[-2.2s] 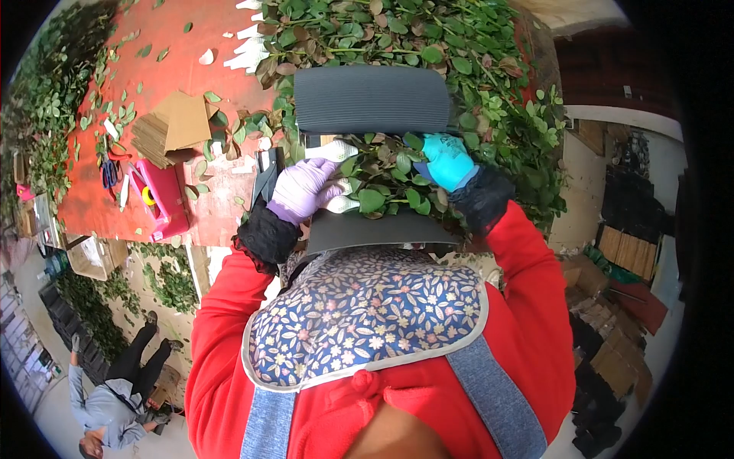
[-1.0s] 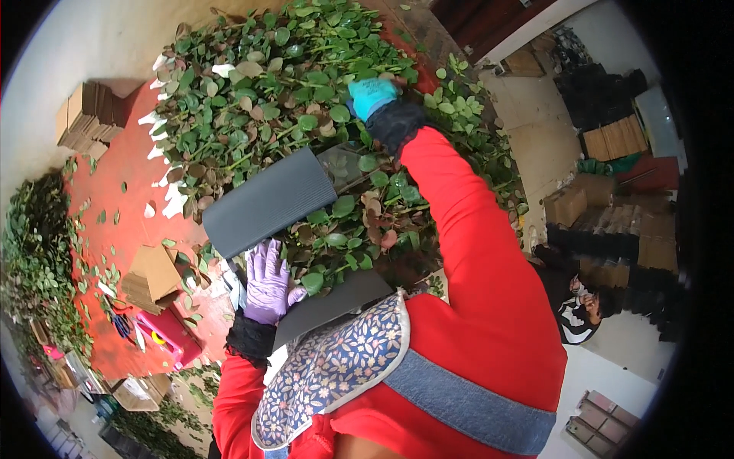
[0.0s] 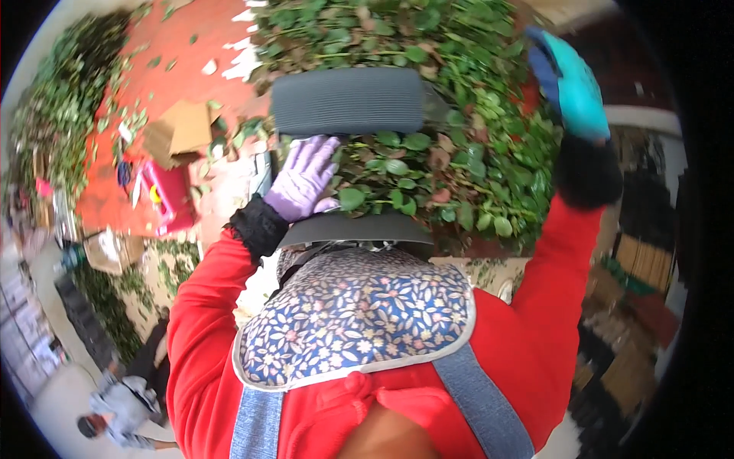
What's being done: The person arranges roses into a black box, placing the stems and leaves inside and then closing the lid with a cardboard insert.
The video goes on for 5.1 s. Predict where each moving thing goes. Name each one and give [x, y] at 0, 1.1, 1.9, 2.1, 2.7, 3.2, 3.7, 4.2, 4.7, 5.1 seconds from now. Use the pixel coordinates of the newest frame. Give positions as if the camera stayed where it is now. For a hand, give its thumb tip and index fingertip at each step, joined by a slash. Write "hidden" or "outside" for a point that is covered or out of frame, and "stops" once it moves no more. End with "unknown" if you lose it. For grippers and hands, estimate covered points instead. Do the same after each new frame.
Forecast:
bunch of pale pink roses: [376, 174] [355, 175] [358, 177] [355, 177] [350, 179] [346, 183] [350, 182] [347, 181] [359, 177] [359, 176]
bunch of white mesh bud sleeves: hidden [325, 184] [322, 181] [295, 189] [306, 204] [301, 210] [296, 211] [306, 209] [282, 190] [240, 307]
left hand: [335, 203]/[331, 164] [314, 142]/[310, 144] [306, 150]/[299, 153] [276, 173]/[276, 168] [313, 187]/[312, 181] [304, 206]/[306, 202] [288, 210]/[295, 203] [294, 210]/[303, 200] [265, 207]/[271, 198] [232, 318]/[226, 306]
right hand: [542, 62]/[530, 32] [372, 156]/[360, 139] [375, 158]/[360, 137] [365, 158]/[351, 137] [366, 181]/[351, 169] [362, 195]/[350, 177] [375, 201]/[371, 192] [382, 192]/[366, 176] [366, 207]/[374, 201] [372, 206]/[379, 199]

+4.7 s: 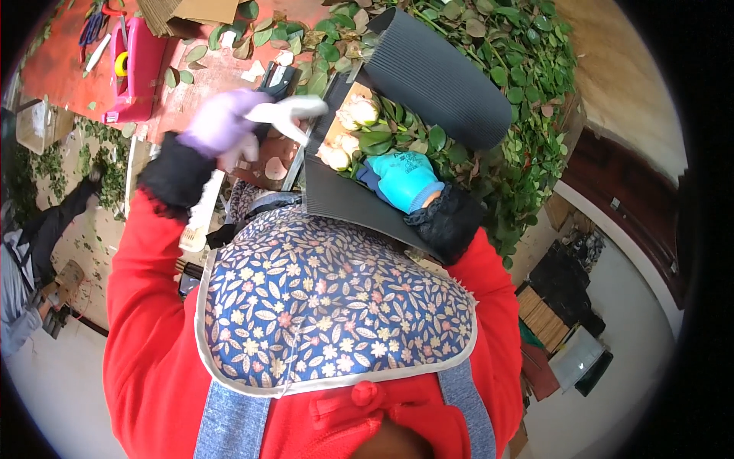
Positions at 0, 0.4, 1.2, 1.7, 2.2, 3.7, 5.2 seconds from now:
bunch of pale pink roses: [373, 142] [374, 142] [372, 137] [372, 139] [373, 140] [373, 133] [358, 136]
bunch of white mesh bud sleeves: [284, 115] [162, 224] hidden hidden hidden hidden hidden
left hand: [254, 126]/[266, 118] [152, 236]/[148, 219] [323, 132]/[328, 119] [320, 128]/[342, 105] [302, 161]/[340, 163] [321, 160]/[335, 159] [317, 151]/[338, 147]
right hand: [366, 176]/[375, 173] [372, 178]/[381, 174] [367, 172]/[379, 166] [366, 172]/[379, 165] [377, 175]/[382, 166] [372, 154]/[373, 150] [368, 142]/[371, 132]

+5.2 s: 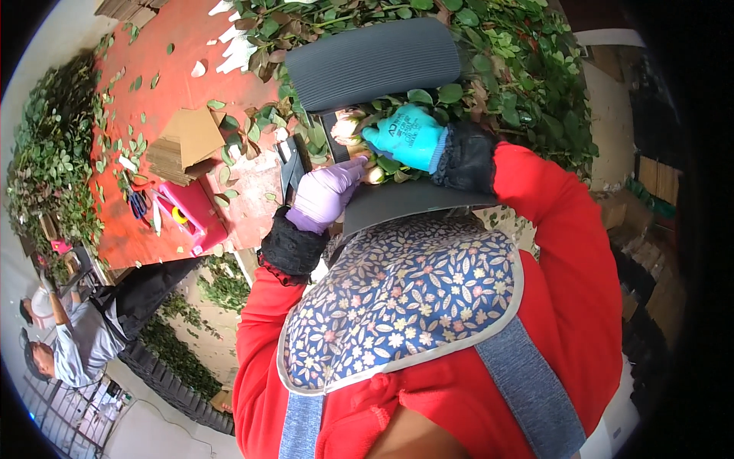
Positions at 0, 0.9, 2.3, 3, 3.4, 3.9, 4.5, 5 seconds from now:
bunch of pale pink roses: [376, 147] [376, 150] [384, 148] [396, 164] [397, 160] [395, 146] stops
left hand: [354, 181]/[365, 168] [335, 174]/[346, 162] [371, 176]/[372, 155] [368, 173]/[371, 150] [373, 175]/[375, 152] [375, 176]/[374, 149] [371, 176]/[375, 151] [373, 171]/[371, 144]
right hand: [389, 144]/[385, 135] [392, 156]/[388, 152] [393, 148]/[390, 140] [402, 168]/[389, 154] [400, 157]/[404, 144] [390, 128]/[389, 123] [404, 126]/[371, 109] [391, 124]/[376, 103]

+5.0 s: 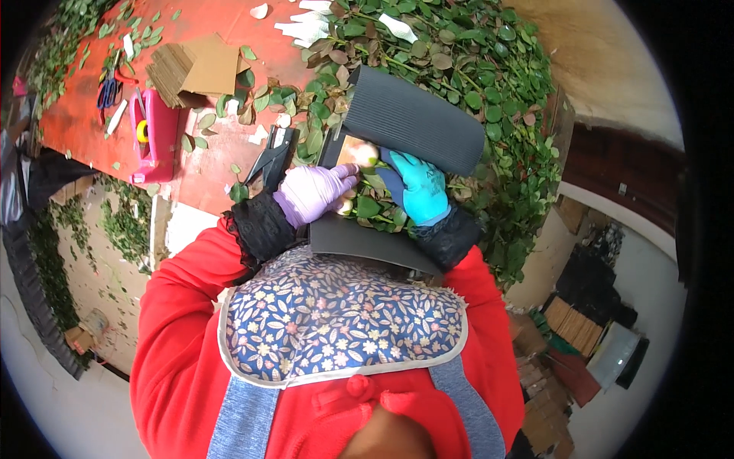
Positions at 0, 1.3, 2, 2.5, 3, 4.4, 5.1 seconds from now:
bunch of pale pink roses: [372, 190] [374, 188] [364, 184] [361, 184] [355, 185] [367, 183] [373, 184]
left hand: [342, 200]/[354, 177] [355, 188]/[362, 169] [341, 204]/[355, 170] [335, 206]/[347, 172] [329, 202]/[355, 160] [307, 162]/[325, 154] [306, 168]/[314, 156]
right hand: [385, 172]/[385, 148] [383, 168]/[386, 154] [374, 166]/[376, 142] [373, 157]/[372, 136] [368, 157]/[368, 139] [397, 177]/[389, 160] [404, 183]/[402, 163]

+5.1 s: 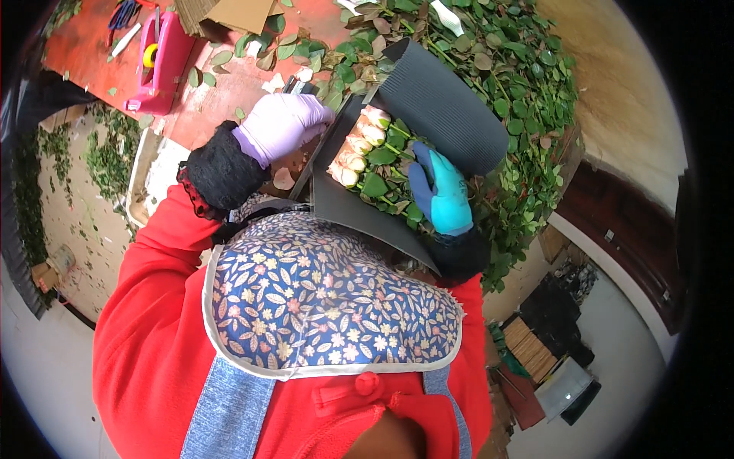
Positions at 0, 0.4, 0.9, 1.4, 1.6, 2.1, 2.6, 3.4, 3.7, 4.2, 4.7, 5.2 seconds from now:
black corrugated wrapping sheet: [443, 107] [443, 107] [443, 107] [443, 107] [443, 107] [443, 107] [443, 107] [443, 107] [443, 107] [443, 107] [440, 99] [393, 163]
bunch of pale pink roses: [383, 161] [380, 157] [381, 157] [381, 155] [381, 156] [382, 157] [383, 158] [369, 159] [368, 162] [368, 159] [382, 159] hidden
left hand: [319, 128]/[330, 117] [336, 153]/[329, 135] [352, 159]/[333, 137] [341, 165]/[333, 141] [350, 159]/[350, 145] [352, 163]/[345, 143] [347, 171]/[352, 163] [326, 175]/[347, 160] [337, 172]/[357, 155] [338, 159]/[372, 132] [340, 148]/[368, 120] [340, 153]/[352, 133]
right hand: [415, 167]/[418, 147] [387, 189]/[380, 169] [375, 186]/[370, 167] [368, 171]/[377, 172] [370, 183]/[379, 178] [381, 186]/[383, 183] [378, 189]/[379, 189] [381, 150]/[384, 145] [381, 153]/[381, 129] [379, 144]/[381, 132] [531, 152]/[528, 128] [409, 157]/[404, 124]

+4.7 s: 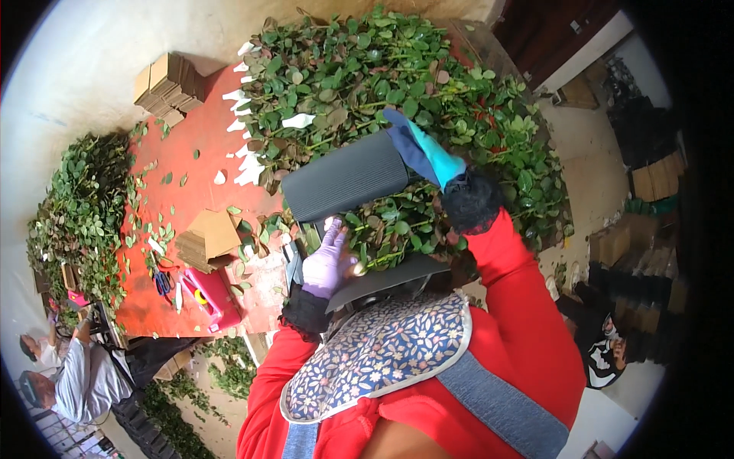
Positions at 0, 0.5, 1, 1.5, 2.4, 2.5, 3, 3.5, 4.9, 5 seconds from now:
black corrugated wrapping sheet: [345, 176] [360, 246] [375, 247] [391, 258] [381, 265] [380, 268] [401, 273] [398, 269] [391, 281] [392, 281]
brown cardboard insert: hidden hidden hidden hidden [199, 238] [196, 244] [358, 244] [358, 243] [354, 246] [353, 247]
left hand: [350, 257]/[343, 226] [350, 262]/[344, 244] [352, 262]/[344, 245] [345, 278]/[355, 258] [206, 245]/[191, 247] [201, 251]/[193, 249] [365, 263]/[351, 265] [373, 264]/[347, 266] [355, 270]/[339, 256] [356, 261]/[331, 234]
right hand: [416, 121]/[401, 106] [354, 239]/[332, 226] [364, 261]/[351, 235] [367, 256]/[352, 239] [374, 263]/[356, 246] [373, 261]/[353, 246] [387, 252]/[372, 240] [378, 265]/[348, 236] [376, 262]/[352, 239] [379, 262]/[355, 239]

